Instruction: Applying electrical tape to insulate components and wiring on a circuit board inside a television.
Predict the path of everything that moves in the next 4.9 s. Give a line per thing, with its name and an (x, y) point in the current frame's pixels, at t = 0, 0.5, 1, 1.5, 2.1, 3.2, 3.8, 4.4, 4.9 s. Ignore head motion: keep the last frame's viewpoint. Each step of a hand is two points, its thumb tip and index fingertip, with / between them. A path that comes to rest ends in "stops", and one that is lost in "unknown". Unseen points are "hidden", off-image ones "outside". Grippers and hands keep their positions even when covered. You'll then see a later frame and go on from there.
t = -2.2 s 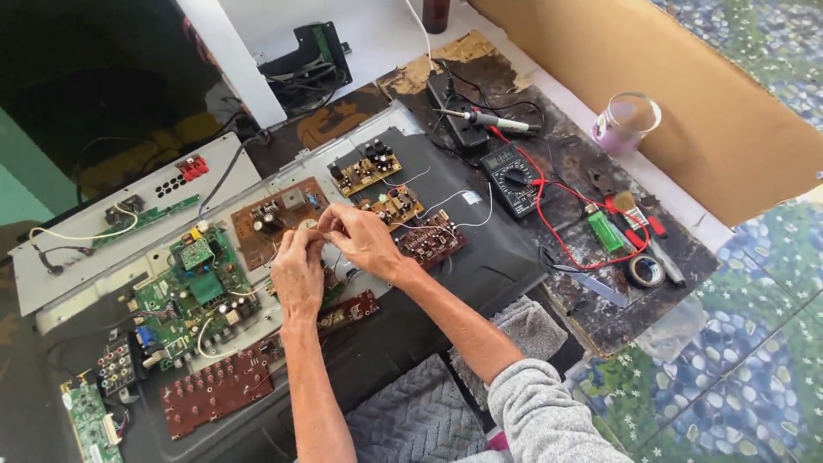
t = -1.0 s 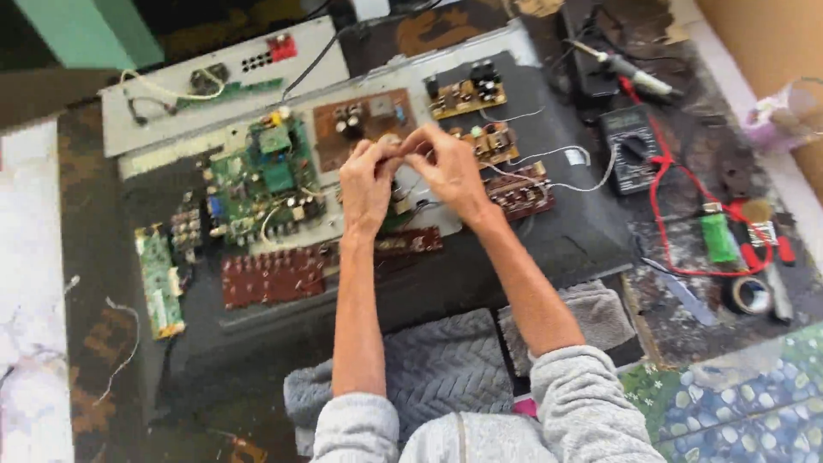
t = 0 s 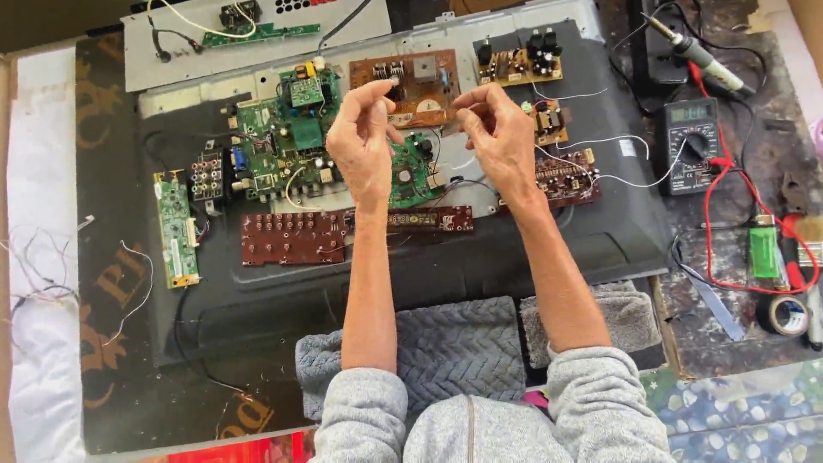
thin white wire: (626, 183) (626, 183) (626, 183) (604, 168) (617, 164) (615, 132) (592, 118) stops
thin brown wire: (401, 212) (387, 218) (390, 245) (398, 247) (437, 218) stops
left hand: (377, 98)/(384, 85) (355, 93)/(363, 84) (365, 94)/(375, 85) (374, 97)/(383, 88) (474, 125)/(488, 120) (595, 123)/(604, 123) (582, 114)/(585, 116) stops
right hand: (462, 108)/(459, 107) (592, 68)/(590, 71) (685, 161)/(706, 149) (625, 154)/(616, 151) (640, 148)/(637, 136) (632, 141)/(629, 131) (614, 129)/(608, 130) stops

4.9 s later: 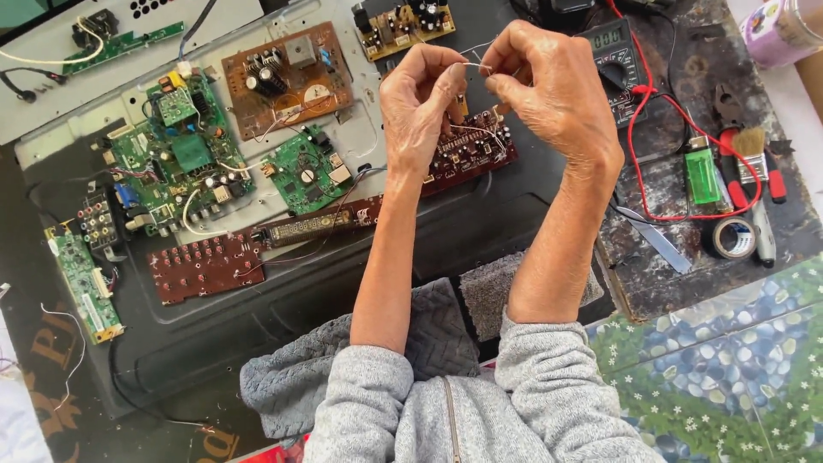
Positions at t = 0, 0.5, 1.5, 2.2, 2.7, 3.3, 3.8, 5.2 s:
right hand: (497, 82)/(489, 79) (503, 79)/(489, 78) (495, 77)/(487, 78) (493, 80)/(480, 79) (485, 79)/(477, 82) (481, 79)/(477, 78) (477, 78)/(473, 80) (474, 55)/(473, 65)

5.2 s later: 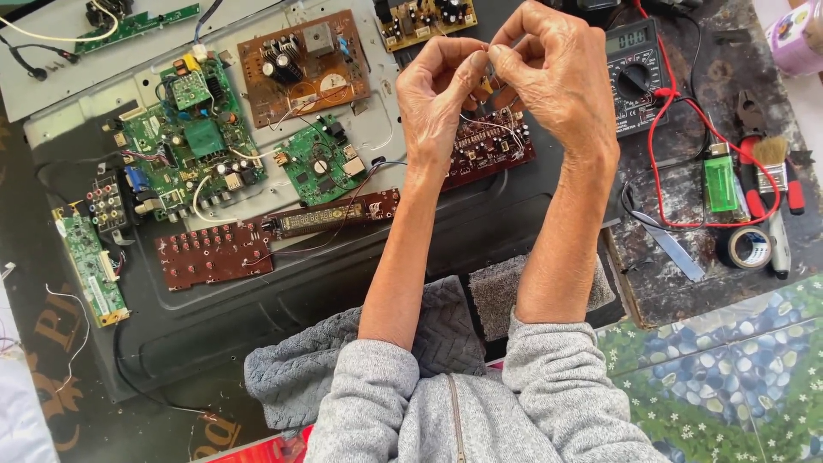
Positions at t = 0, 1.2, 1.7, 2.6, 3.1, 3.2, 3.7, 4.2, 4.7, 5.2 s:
thin white wire: (489, 53) (495, 49) (495, 49) (491, 51) (490, 55) (487, 55) (500, 76) (512, 44) (496, 55) (490, 57)
thin brown wire: (352, 205) (353, 201) (361, 203) (361, 201) (363, 207) (363, 211) (354, 211) (374, 198) (364, 201) (360, 208)
left hand: (483, 56)/(484, 53) (487, 53)/(489, 64) (494, 54)/(492, 65) (489, 56)/(486, 70) (496, 54)/(495, 64) (495, 56)/(496, 67) (500, 80)/(493, 87) (494, 63)/(499, 68) (488, 69)/(494, 65) (490, 57)/(499, 60)

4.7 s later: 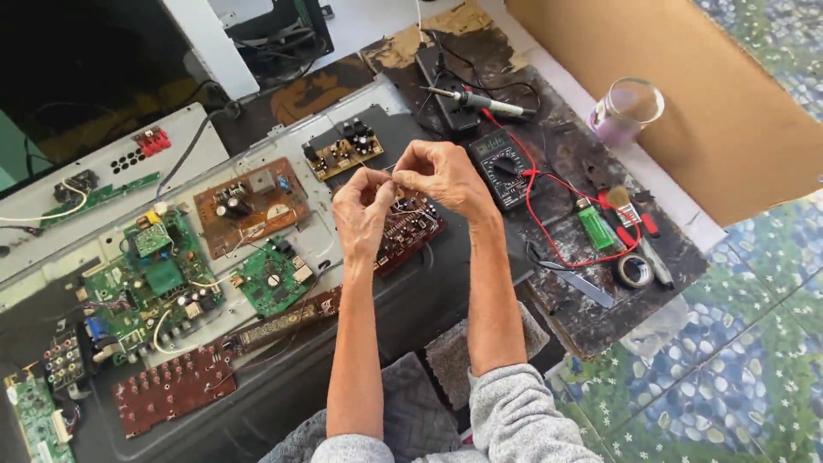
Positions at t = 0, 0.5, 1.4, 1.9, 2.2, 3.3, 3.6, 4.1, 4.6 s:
thin brown wire: (310, 305) (308, 312) (301, 313) (297, 307) (294, 313) (299, 316) (306, 312) (307, 311) (319, 306)

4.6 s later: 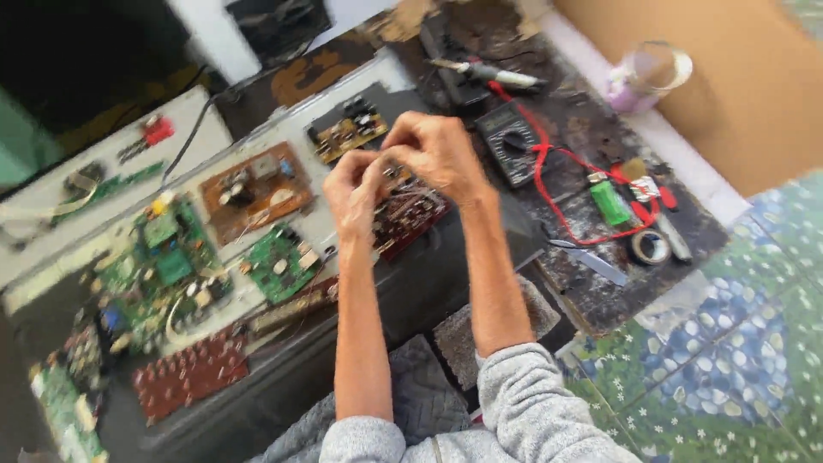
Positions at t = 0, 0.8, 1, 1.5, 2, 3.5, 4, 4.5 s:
thin white wire: (383, 154) (373, 173) (377, 177) (379, 178) (381, 180) (373, 174) (375, 167) (371, 165)
left hand: (371, 166)/(371, 167) (370, 174)/(367, 180) (380, 179)/(375, 185) (382, 176)/(377, 184) (382, 179)/(375, 184) (376, 175)/(372, 177) (372, 171)/(374, 171) (368, 170)/(373, 170)
right hand: (371, 162)/(368, 156) (368, 173)/(369, 170) (372, 178)/(376, 174) (375, 179)/(379, 177) (379, 182)/(377, 181) (376, 174)/(376, 171) (379, 173)/(380, 168) (375, 169)/(374, 164)

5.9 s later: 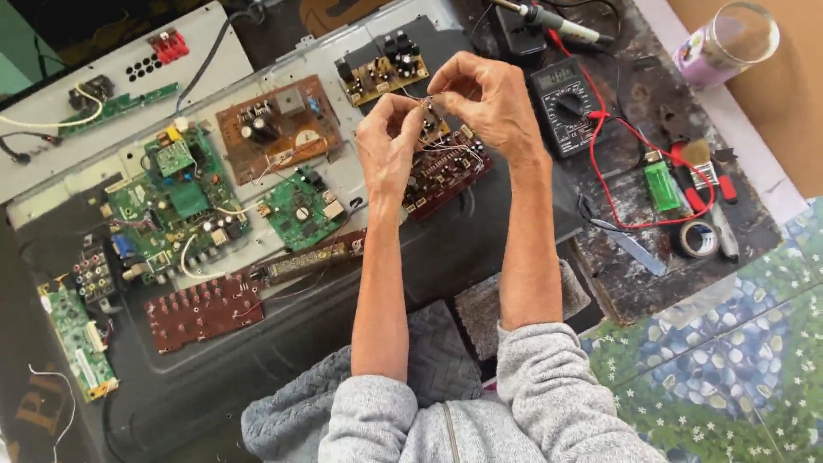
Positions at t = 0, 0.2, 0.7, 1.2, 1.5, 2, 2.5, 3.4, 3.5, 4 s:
right hand: (434, 96)/(432, 95) (424, 102)/(425, 100) (419, 103)/(423, 101) (436, 107)/(426, 107) (425, 102)/(422, 105) (424, 100)/(427, 107) (431, 96)/(427, 100) stops

